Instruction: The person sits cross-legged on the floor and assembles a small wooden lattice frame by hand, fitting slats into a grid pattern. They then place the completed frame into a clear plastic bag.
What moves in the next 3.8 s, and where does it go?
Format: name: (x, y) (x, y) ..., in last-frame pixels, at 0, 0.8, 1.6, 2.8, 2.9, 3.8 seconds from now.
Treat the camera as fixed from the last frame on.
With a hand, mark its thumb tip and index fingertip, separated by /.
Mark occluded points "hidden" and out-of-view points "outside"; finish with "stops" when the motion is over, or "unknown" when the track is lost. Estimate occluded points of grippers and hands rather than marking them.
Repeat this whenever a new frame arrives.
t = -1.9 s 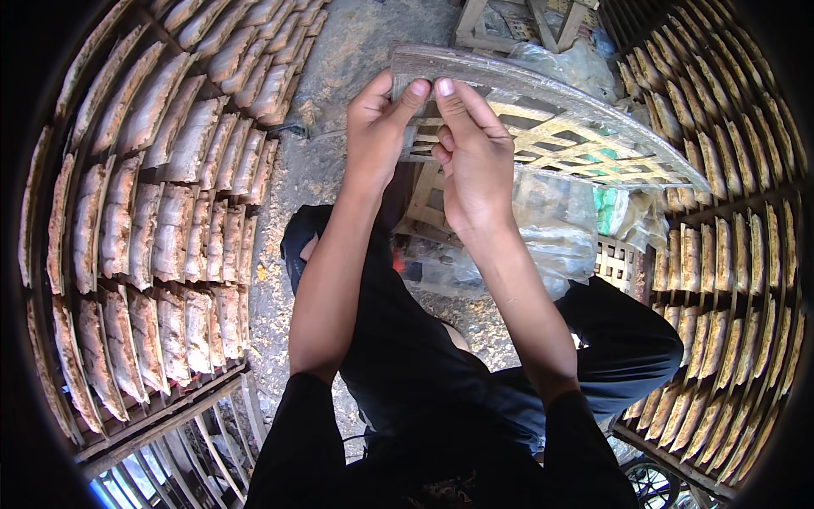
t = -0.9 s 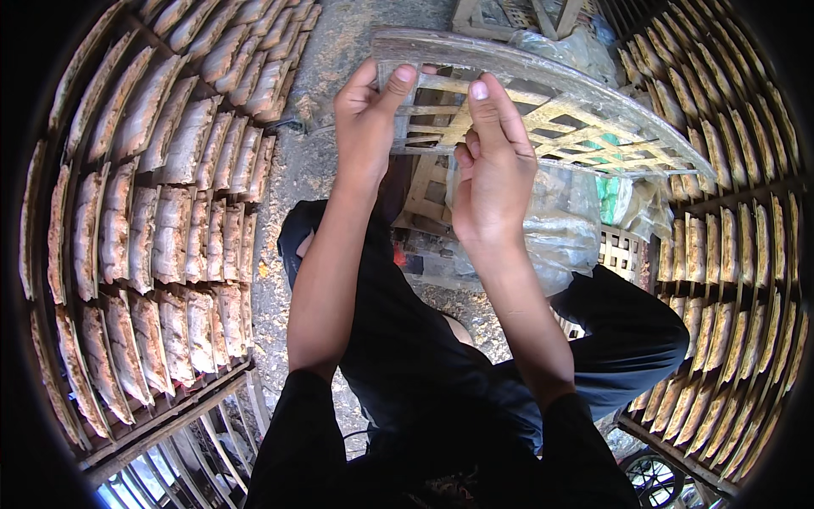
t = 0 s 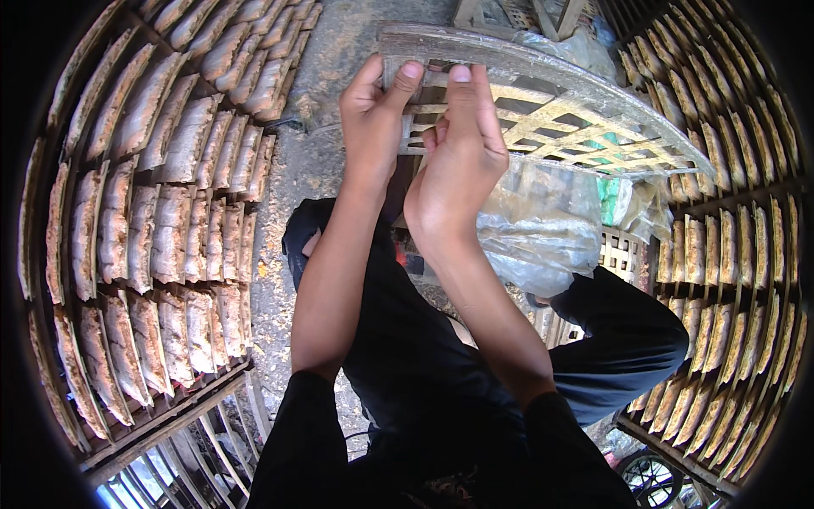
left hand: (418, 63)/(420, 58) (421, 67)/(423, 60) (420, 71)/(421, 61) (400, 73)/(401, 66) (396, 75)/(399, 72) (394, 65)/(397, 69)
right hand: (454, 80)/(462, 70) (453, 76)/(438, 84) (456, 91)/(451, 91) (594, 132)/(595, 118) (595, 121)/(592, 108) (658, 176)/(644, 170)

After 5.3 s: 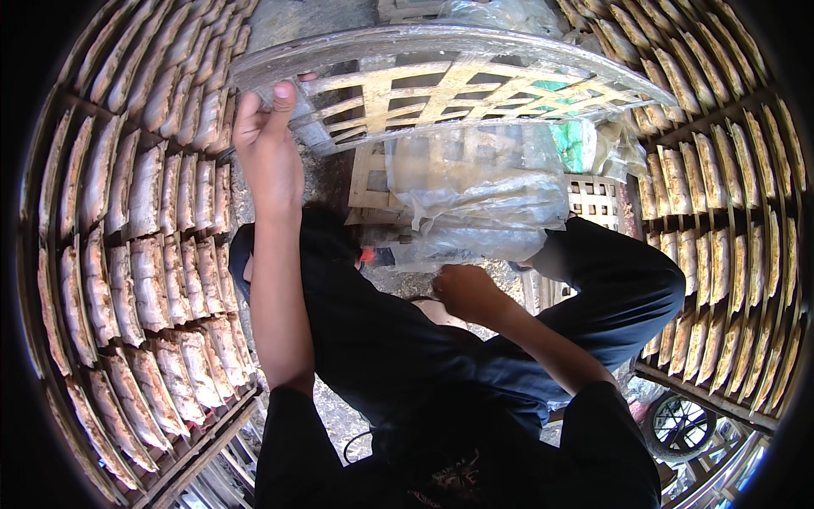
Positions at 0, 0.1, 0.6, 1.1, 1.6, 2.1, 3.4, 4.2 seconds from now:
left hand: (278, 86)/(282, 91) (282, 87)/(286, 88) (285, 80)/(285, 108) (286, 79)/(289, 75) (290, 81)/(292, 70) (291, 81)/(294, 73) (294, 80)/(299, 71) (296, 80)/(299, 68)
right hand: (446, 295)/(446, 295) (472, 297)/(472, 297) (465, 103)/(507, 75) (414, 86)/(475, 49) (402, 101)/(395, 107) (444, 48)/(432, 67) (442, 60)/(439, 56) (434, 102)/(440, 85)

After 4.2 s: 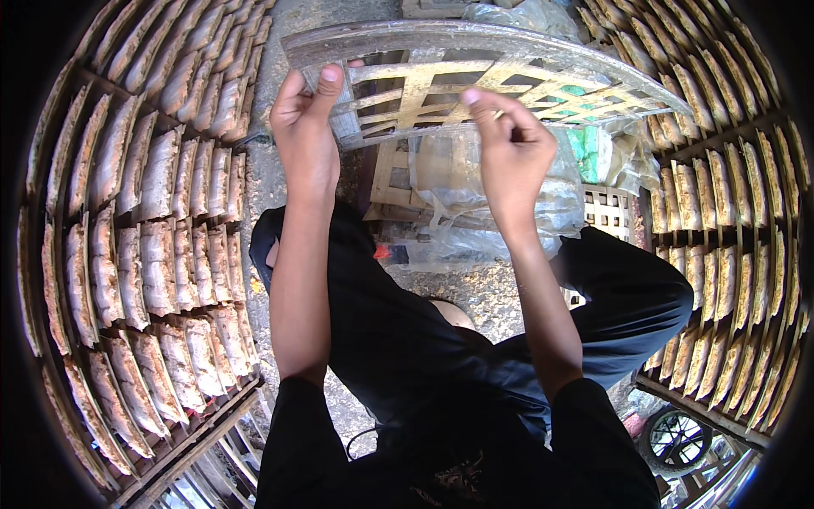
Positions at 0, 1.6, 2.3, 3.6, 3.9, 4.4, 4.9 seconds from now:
woven bamboo lattice tray: (487, 83) (484, 87) (483, 86) (498, 90) stops
left hand: (334, 69)/(336, 58) (330, 73)/(332, 65) (331, 67)/(334, 82) (348, 79)/(348, 86) (343, 81)/(344, 80) (339, 81)/(339, 85) (340, 81)/(340, 93)
right hand: (467, 103)/(473, 87) (514, 67)/(527, 65) (477, 175)/(476, 182) (468, 219)/(469, 209) (583, 106)/(594, 99) (591, 81)/(592, 77) (629, 127)/(618, 121)

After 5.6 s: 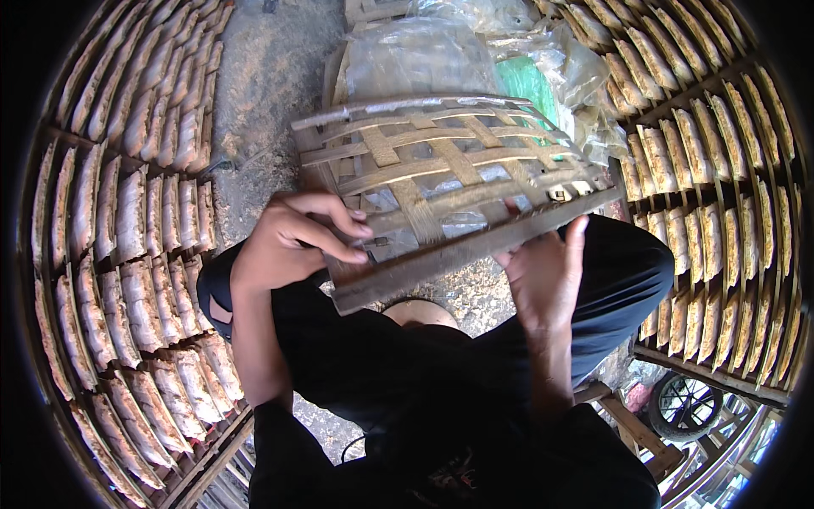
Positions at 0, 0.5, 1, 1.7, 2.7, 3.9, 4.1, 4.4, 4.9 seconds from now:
woven bamboo lattice tray: (458, 181) (462, 196) (455, 213) (448, 210) (445, 206) stops
left hand: (347, 253)/(362, 254) (340, 240)/(346, 201) (328, 178)/(328, 168) (328, 223)/(316, 232) (329, 224)/(321, 234) (329, 226)/(318, 234) (328, 226)/(318, 233) (328, 226)/(319, 232) (329, 223)/(324, 229)
right hand: (581, 220)/(535, 191) (519, 252)/(532, 225) (536, 246)/(532, 228) (534, 241)/(527, 241) (367, 200)/(393, 167) (367, 198)/(378, 180) (369, 194)/(376, 182) (380, 185)/(381, 179) (358, 143)/(356, 132)

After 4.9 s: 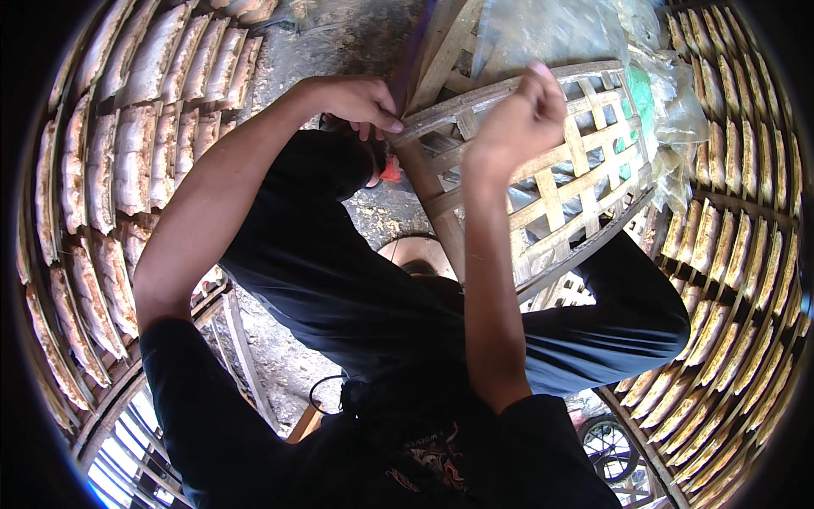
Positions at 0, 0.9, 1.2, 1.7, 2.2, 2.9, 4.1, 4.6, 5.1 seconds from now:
right hand: (494, 63)/(498, 51) (448, 135)/(451, 123) (447, 134)/(455, 118) (437, 146)/(454, 124) (434, 150)/(439, 128) (387, 192)/(392, 185) (543, 99)/(543, 85) (539, 102)/(541, 86) (529, 101)/(534, 89)

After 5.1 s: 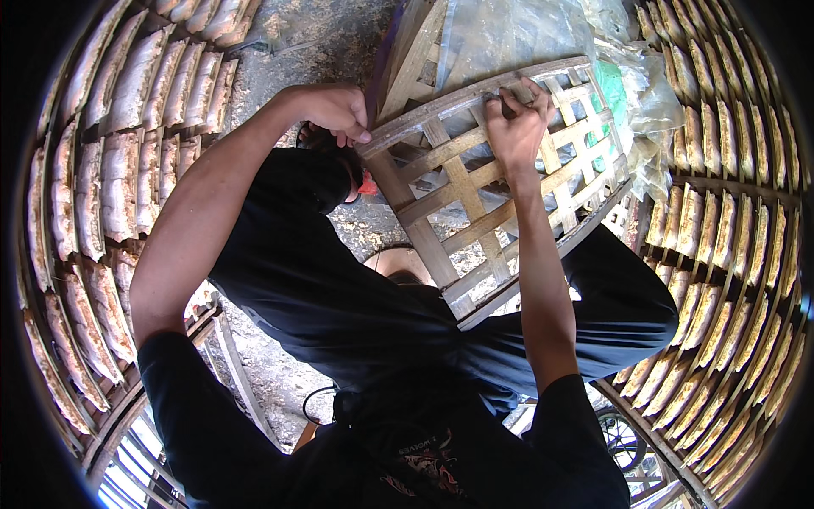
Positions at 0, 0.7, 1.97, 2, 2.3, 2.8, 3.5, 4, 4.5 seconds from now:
left hand: (366, 141)/(353, 143) (367, 137)/(352, 141) (378, 133)/(360, 136) (378, 129)/(360, 133) (378, 134)/(358, 136) (373, 145)/(356, 146) (357, 161)/(339, 161) (367, 159)/(354, 160) (365, 158)/(354, 158)
right hand: (497, 104)/(501, 92) (489, 102)/(489, 96) (420, 163)/(436, 143) (409, 167)/(426, 143) (381, 178)/(407, 145) (402, 170)/(419, 156) (561, 86)/(564, 68) (543, 85)/(550, 67) (545, 84)/(549, 68)

